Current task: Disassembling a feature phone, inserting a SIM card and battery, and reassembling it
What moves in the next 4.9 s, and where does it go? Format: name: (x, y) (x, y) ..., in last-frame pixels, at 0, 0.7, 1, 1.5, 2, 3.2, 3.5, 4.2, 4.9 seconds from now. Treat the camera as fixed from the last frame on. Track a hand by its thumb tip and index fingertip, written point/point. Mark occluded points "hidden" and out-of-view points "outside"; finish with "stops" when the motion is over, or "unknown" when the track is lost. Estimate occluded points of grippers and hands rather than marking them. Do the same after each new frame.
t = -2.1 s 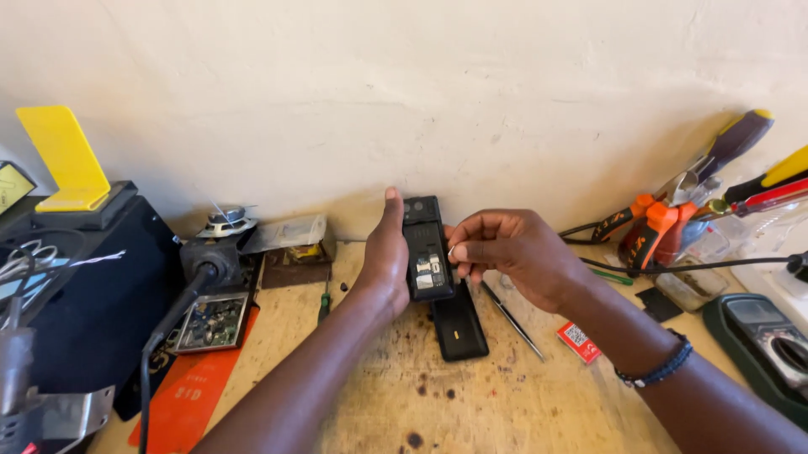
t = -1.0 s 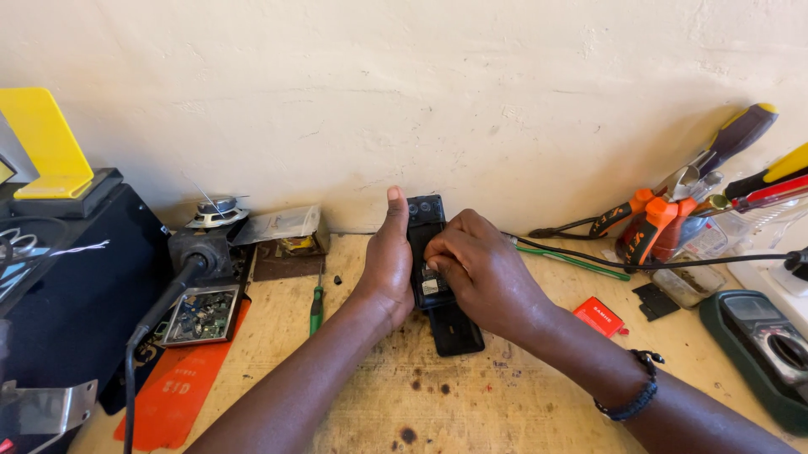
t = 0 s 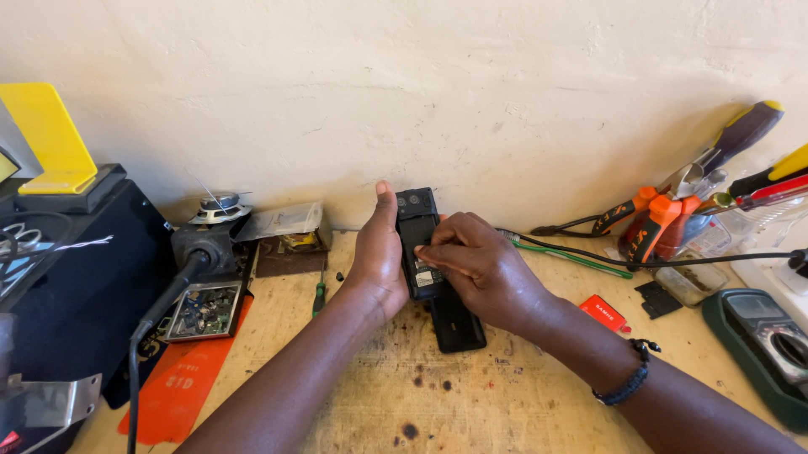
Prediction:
black feature phone: (419, 243) (421, 246) (421, 246) (421, 246) (421, 247) (418, 243) (419, 244) (421, 244) (401, 231)
small SIM card: (418, 252) (418, 257) (419, 258) (420, 261) (420, 263) (420, 262) (421, 263) (409, 256) (399, 250)
left hand: (386, 182)/(434, 203) (383, 179)/(430, 208) (384, 180)/(434, 208) (386, 181)/(435, 208) (382, 179)/(436, 212) (382, 176)/(436, 206) (381, 176)/(432, 206) (385, 176)/(432, 205) (357, 171)/(409, 196)
right hand: (426, 254)/(419, 262) (430, 260)/(424, 269) (430, 259)/(423, 267) (431, 258)/(423, 266) (430, 257)/(423, 263) (433, 252)/(425, 249) (428, 256)/(424, 253) (421, 262)/(423, 262) (457, 314)/(456, 306)

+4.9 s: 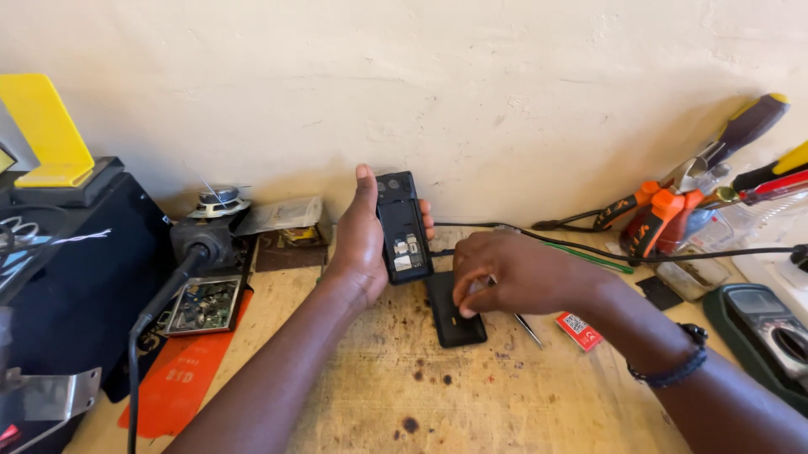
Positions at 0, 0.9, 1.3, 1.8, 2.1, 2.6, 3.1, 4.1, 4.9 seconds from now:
black feature phone: (403, 228) (412, 236) (418, 240) (427, 245) stops
small SIM card: (400, 247) (408, 255) (414, 259) (423, 264) stops
left hand: (358, 167)/(411, 193) (373, 177)/(425, 202) (382, 182)/(432, 208) (387, 183)/(430, 206) (399, 183)/(444, 206) (396, 186)/(438, 206) (395, 177)/(437, 198) (393, 183)/(438, 205) (387, 182)/(438, 208)
right hand: (459, 311)/(457, 303) (467, 239)/(469, 229) (462, 242)/(463, 225) (442, 242)/(439, 241) (437, 245)/(436, 244) (433, 248)/(430, 243) (442, 238)/(433, 235) (439, 247)/(434, 245) (466, 232)/(458, 226)

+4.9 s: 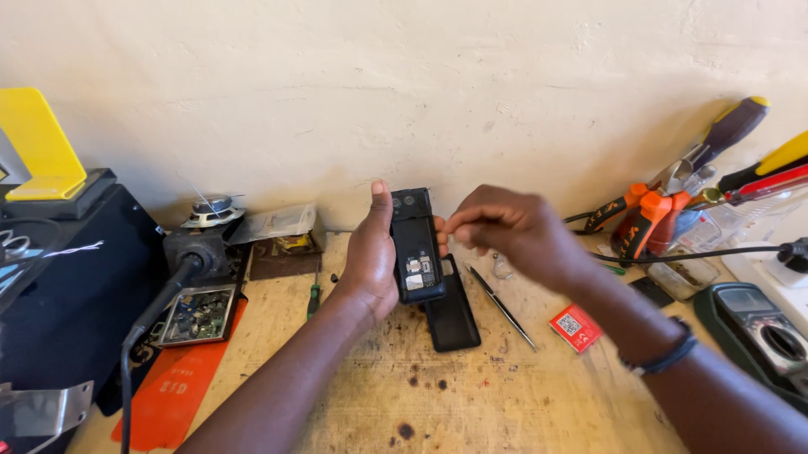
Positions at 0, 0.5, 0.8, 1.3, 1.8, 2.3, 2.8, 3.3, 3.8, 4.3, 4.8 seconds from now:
black feature phone: (415, 246) (414, 249) (413, 250) (416, 252) (418, 253) (424, 260) (424, 258) (423, 260) (415, 258) (411, 250) (416, 259)
red phone battery: (577, 327) (583, 325) (601, 314) (544, 293) (544, 293) (544, 293) (544, 293) (544, 293) (544, 293) (517, 251) (479, 240)
small SIM card: (413, 265) (410, 266) (409, 268) (412, 270) (415, 271) (420, 281) (422, 279) (421, 281) (413, 280) (410, 271) (415, 283)
small red and white paper scrap: (620, 326) (620, 326) (620, 326) (620, 326) (552, 275) (483, 222) (470, 233) (465, 236) (453, 233) (446, 220) hidden
left hand: (377, 186)/(428, 211) (385, 192)/(423, 217) (383, 194)/(422, 217) (385, 196)/(425, 219) (389, 196)/(428, 220) (453, 230)/(445, 222) (461, 240)/(448, 219) (466, 248)/(449, 221) (454, 248)/(442, 220) (448, 240)/(437, 215) (459, 257)/(445, 221)
right hand: (456, 235)/(448, 229) (556, 345)/(565, 289) (542, 331)/(541, 278) (551, 299)/(546, 272) (603, 299)/(601, 310) (484, 225)/(472, 216) (463, 236)/(461, 227) (462, 242)/(459, 227) (524, 275)/(525, 257) (518, 259)/(507, 245) (482, 247)/(481, 219)

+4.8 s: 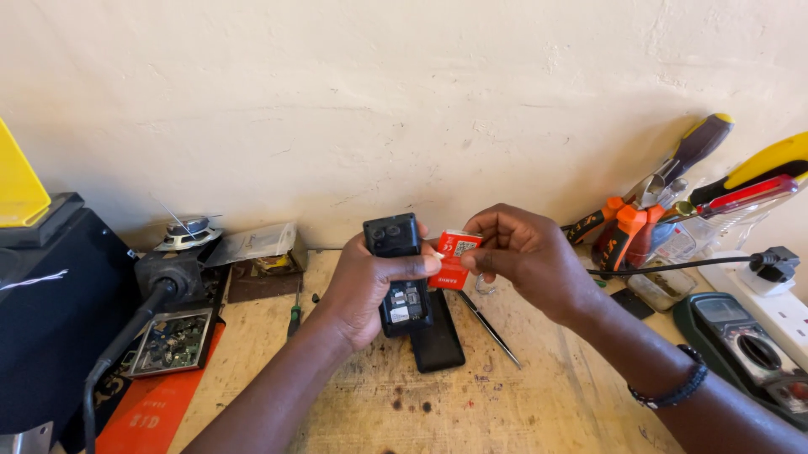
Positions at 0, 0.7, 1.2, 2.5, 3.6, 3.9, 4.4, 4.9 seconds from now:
black feature phone: (399, 275) (402, 282) (400, 281) (399, 283) (412, 302) (408, 299) (415, 270) (404, 262)
red phone battery: (454, 260) (451, 284) (453, 273) (467, 264) (467, 277) (474, 283) (467, 274) (452, 274)
small red and white paper scrap: hidden hidden hidden hidden hidden (466, 243) (458, 245) (446, 239)
left hand: (442, 272)/(428, 235) (446, 272)/(431, 240) (447, 278)/(425, 238) (432, 251)/(425, 242) (476, 272)/(461, 259) (463, 274)/(449, 249) (460, 267)/(453, 241) (450, 265)/(442, 234)
right hand: (465, 261)/(464, 233) (439, 262)/(434, 256) (465, 234)/(457, 231) (469, 234)/(459, 232) (466, 229)/(454, 232) (469, 227)/(465, 218) (467, 237)/(456, 231) (461, 241)/(444, 230)

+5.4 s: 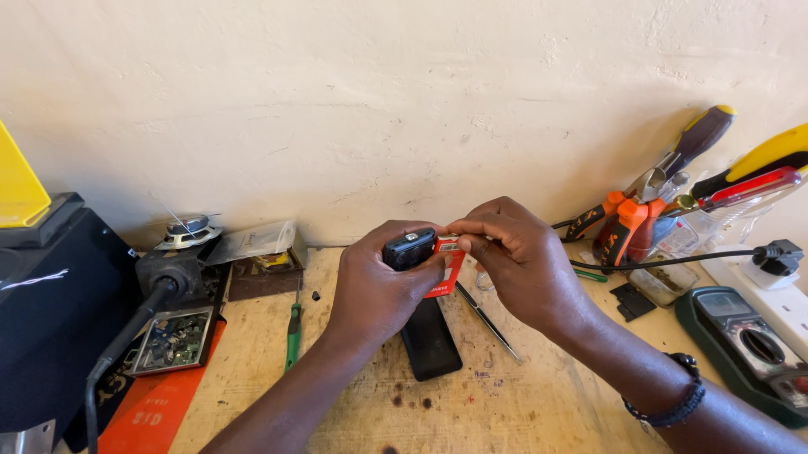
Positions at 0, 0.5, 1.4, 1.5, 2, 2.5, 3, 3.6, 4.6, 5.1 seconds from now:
black feature phone: (407, 260) (405, 259) (402, 259) (400, 260) (402, 278) (398, 284) (408, 283) (406, 285) (390, 267) (383, 263)
red phone battery: (446, 267) (444, 268) (441, 269) (440, 269) (444, 269) (416, 271) (412, 295) (406, 298) (392, 277) (385, 272)
left hand: (451, 257)/(441, 230) (450, 259)/(443, 227) (447, 257)/(441, 228) (444, 256)/(437, 226) (453, 257)/(437, 229) (370, 203)/(411, 232) (377, 204)/(426, 233) (371, 203)/(425, 228) (358, 189)/(404, 217) (339, 185)/(396, 210)
right hand: (462, 237)/(449, 229) (464, 231)/(449, 226) (461, 235)/(445, 223) (461, 235)/(450, 215) (460, 245)/(452, 230) (438, 254)/(431, 234) (422, 264)/(412, 255) (415, 265)/(402, 258) (439, 284)/(402, 235) (409, 304)/(398, 285)

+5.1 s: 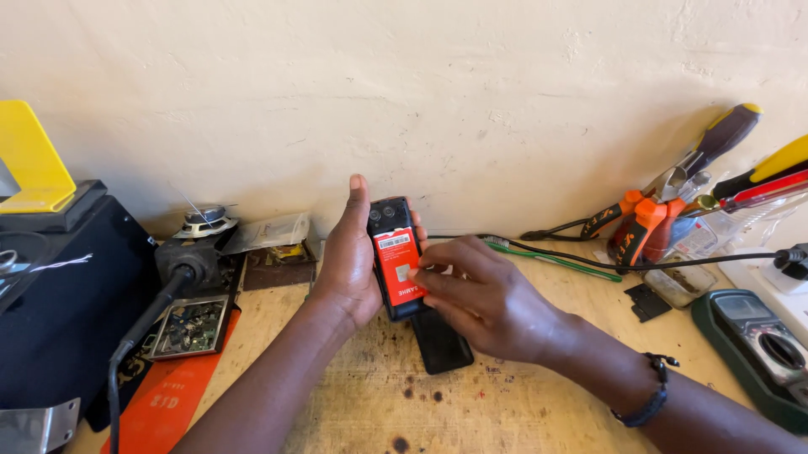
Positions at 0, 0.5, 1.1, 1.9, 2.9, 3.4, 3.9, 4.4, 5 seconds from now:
black feature phone: (398, 257) (376, 244) (375, 253) (403, 272) (397, 268) (411, 267) (441, 269) stops
black phone back cover: (442, 339) (442, 339) (435, 323) (444, 264) (416, 268) (426, 271) (457, 272) (460, 274) (451, 281)
red phone battery: (400, 266) (384, 255) (382, 262) (409, 276) hidden hidden hidden hidden hidden
left hand: (356, 178)/(411, 205) (400, 211)/(386, 185) (388, 202)/(391, 194) (396, 206)/(407, 208) (407, 228)/(403, 206) (379, 185)/(433, 196) (440, 215)/(457, 205) (436, 219)/(443, 212) (441, 220)/(450, 218)
right hand: (424, 298)/(413, 279) (457, 250)/(442, 242) (441, 321)/(438, 282) (468, 264)/(459, 229) (413, 321)/(406, 255) (431, 262)/(431, 238) (452, 231)/(446, 220) (457, 238)/(454, 227) (459, 231)/(451, 231)

